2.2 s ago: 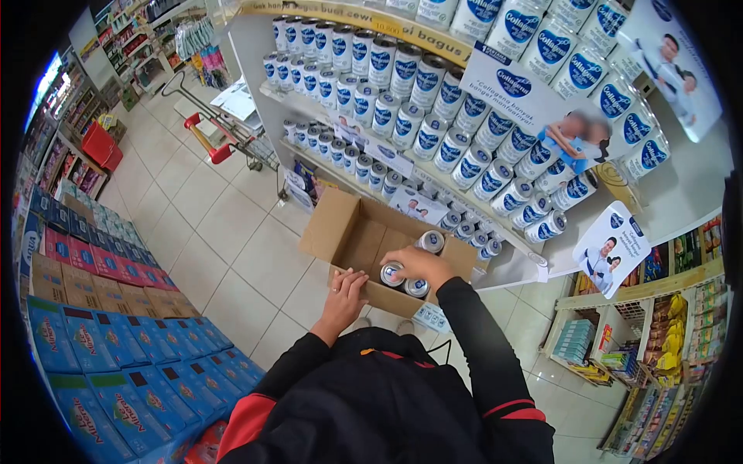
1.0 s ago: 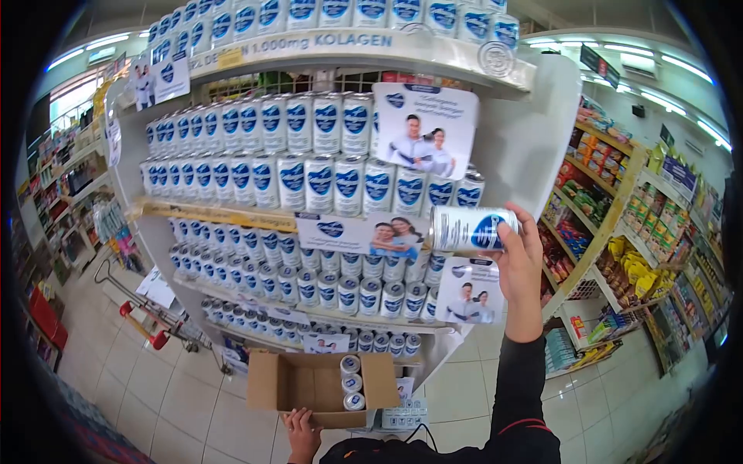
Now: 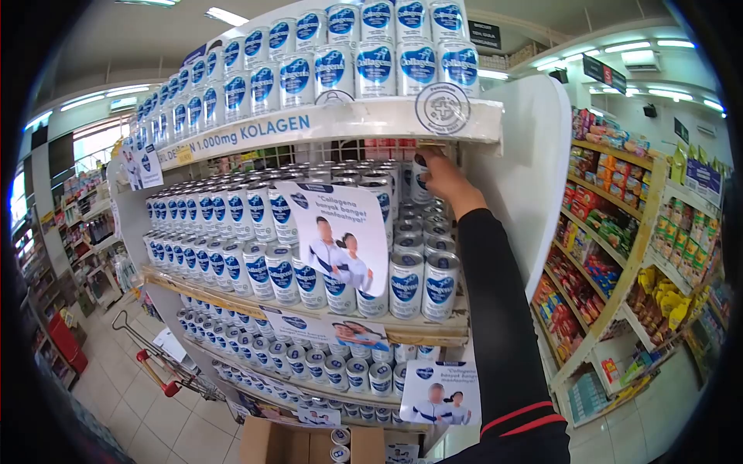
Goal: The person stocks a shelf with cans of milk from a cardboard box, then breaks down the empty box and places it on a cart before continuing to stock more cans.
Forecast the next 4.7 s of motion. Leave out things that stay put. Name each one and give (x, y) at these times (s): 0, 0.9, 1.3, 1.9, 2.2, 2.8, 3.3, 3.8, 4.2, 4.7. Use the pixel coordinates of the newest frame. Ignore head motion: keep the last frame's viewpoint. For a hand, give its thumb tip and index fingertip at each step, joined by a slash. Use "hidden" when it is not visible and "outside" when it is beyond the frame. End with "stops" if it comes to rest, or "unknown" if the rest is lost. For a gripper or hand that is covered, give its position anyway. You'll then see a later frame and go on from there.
white and blue milk can: outside outside outside outside outside outside outside outside (333, 459) (384, 431)

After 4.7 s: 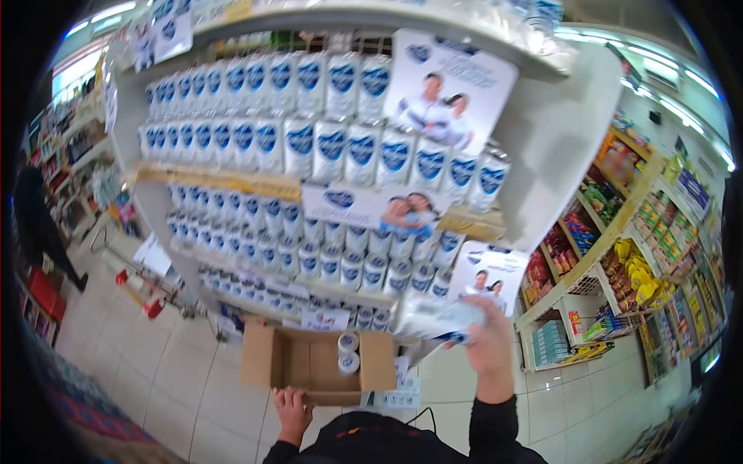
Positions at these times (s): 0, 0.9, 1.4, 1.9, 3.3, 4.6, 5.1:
white and blue milk can: (348, 363) (348, 363) (348, 363) (348, 363) (345, 363) (365, 369) (534, 139)

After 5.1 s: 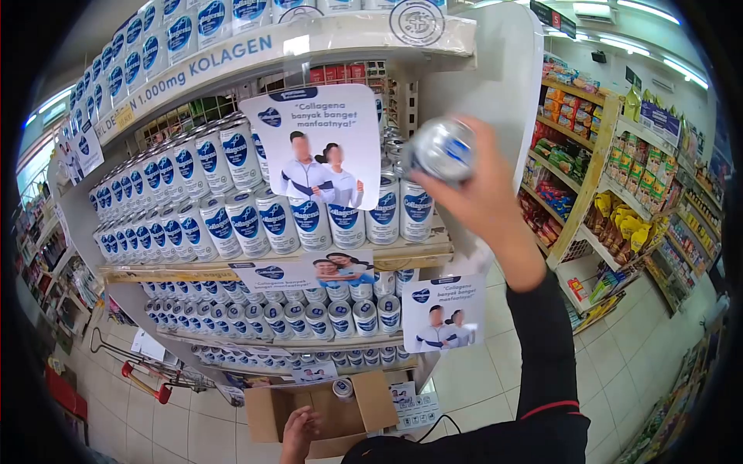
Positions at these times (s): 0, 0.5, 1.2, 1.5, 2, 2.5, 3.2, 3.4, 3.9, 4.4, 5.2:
cardboard box: (322, 412) (321, 411) (321, 409) (322, 410) (318, 410) (312, 415) (303, 420) (308, 420) (303, 422) (293, 431) (322, 414)
white and blue milk can: (441, 153) (371, 119) (369, 126) (371, 126) hidden hidden hidden hidden hidden hidden hidden
white and blue milk can: (342, 389) (342, 389) (342, 389) (342, 389) (342, 389) (339, 388) (345, 385) (347, 385) (328, 403) (345, 396) (386, 125)
left hand: (305, 414)/(310, 409) (289, 428)/(294, 422) (294, 426)/(301, 420) (296, 427)/(302, 421) (288, 430)/(287, 425) (281, 444)/(281, 437) (278, 449)/(272, 438) (292, 448)/(283, 434) (293, 444)/(277, 426) (322, 435)/(301, 409) (332, 442)/(317, 432)
right hand: (418, 179)/(452, 123) (359, 118)/(386, 94) (363, 120)/(364, 93) (362, 121)/(366, 94) (444, 153)/(446, 124) (333, 382)/(331, 379) (341, 388)/(337, 380) (342, 394)/(338, 389) (317, 400)/(321, 391) (333, 413)/(346, 371) (383, 109)/(394, 86)

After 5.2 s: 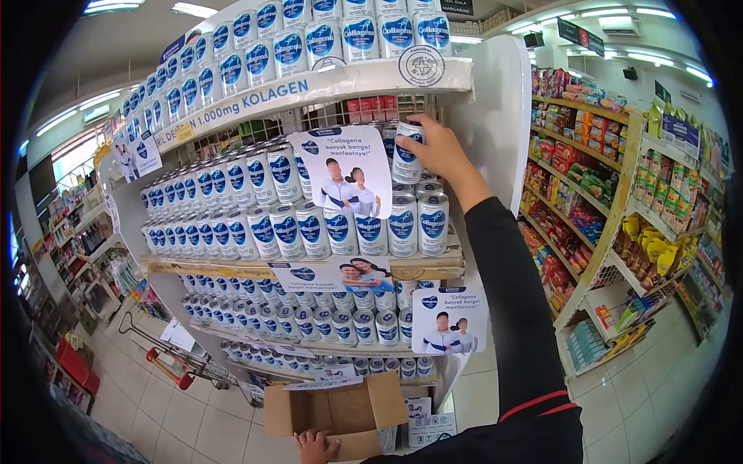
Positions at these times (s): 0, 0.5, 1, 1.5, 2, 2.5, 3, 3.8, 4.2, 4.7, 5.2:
cardboard box: (334, 414) (335, 413) (335, 413) (327, 409) (325, 406) (321, 426) (307, 421) (281, 408) (288, 410) (281, 409) (280, 408)
left hand: (339, 441)/(326, 430) (339, 442)/(328, 431) (340, 441)/(329, 432) (326, 440)/(319, 438) (285, 437)/(290, 428) (283, 430)/(296, 425) (282, 428)/(287, 425) (284, 426)/(281, 409) unknown
right hand: (401, 140)/(412, 119) (391, 152)/(392, 132) (390, 153)/(396, 123) (463, 397)/(461, 371) (377, 403)/(383, 386) (349, 409)/(361, 400) (330, 414)/(348, 401) (310, 416)/(327, 388) (318, 412)/(327, 392) (315, 410)/(321, 391) (313, 424)/(318, 419)

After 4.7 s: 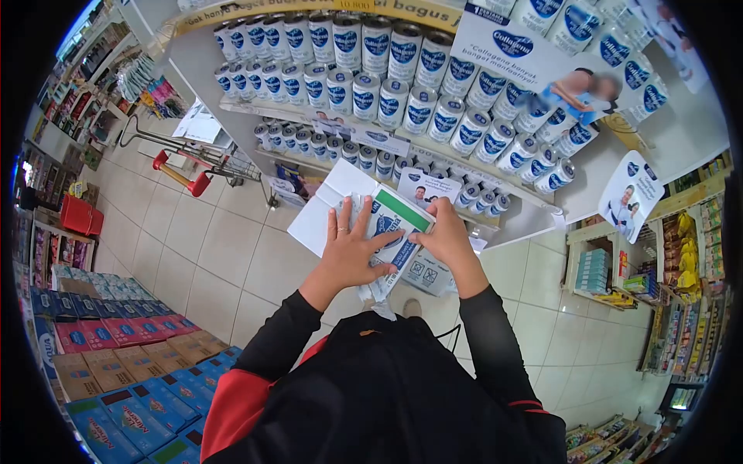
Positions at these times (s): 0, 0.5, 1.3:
cardboard box: (366, 230) (367, 230) (349, 245)
left hand: (396, 271)/(398, 234) (397, 273)/(400, 238) (381, 304)/(380, 240)
right hand: (414, 237)/(430, 211) (412, 260)/(424, 254) (392, 267)/(403, 265)

